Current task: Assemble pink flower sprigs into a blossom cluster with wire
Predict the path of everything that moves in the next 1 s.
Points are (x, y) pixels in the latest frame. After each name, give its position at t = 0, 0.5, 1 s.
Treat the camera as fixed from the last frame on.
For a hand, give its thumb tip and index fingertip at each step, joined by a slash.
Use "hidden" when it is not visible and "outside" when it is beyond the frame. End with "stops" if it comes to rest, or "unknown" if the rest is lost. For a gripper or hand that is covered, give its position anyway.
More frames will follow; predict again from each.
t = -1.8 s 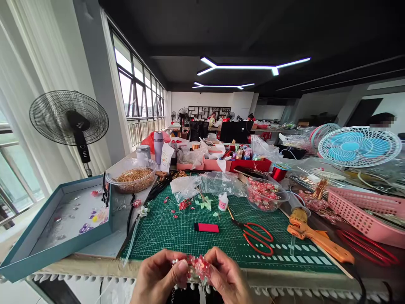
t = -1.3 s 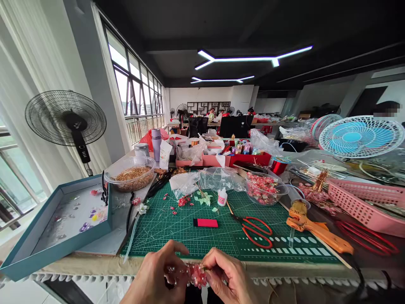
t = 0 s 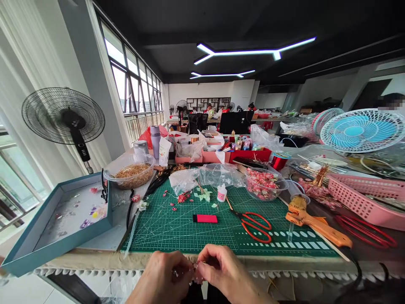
pink blossom cluster: (194, 275) (195, 266) (186, 241)
left hand: (185, 272)/(194, 280) (183, 264)/(190, 273) (188, 242)/(188, 251)
right hand: (197, 262)/(200, 272) (194, 247)/(195, 253) (192, 257)/(188, 260)

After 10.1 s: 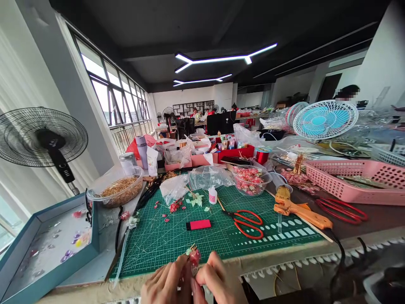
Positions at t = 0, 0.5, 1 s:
right hand: (204, 270)/(204, 286) (206, 267)/(207, 279) (210, 260)/(208, 272)

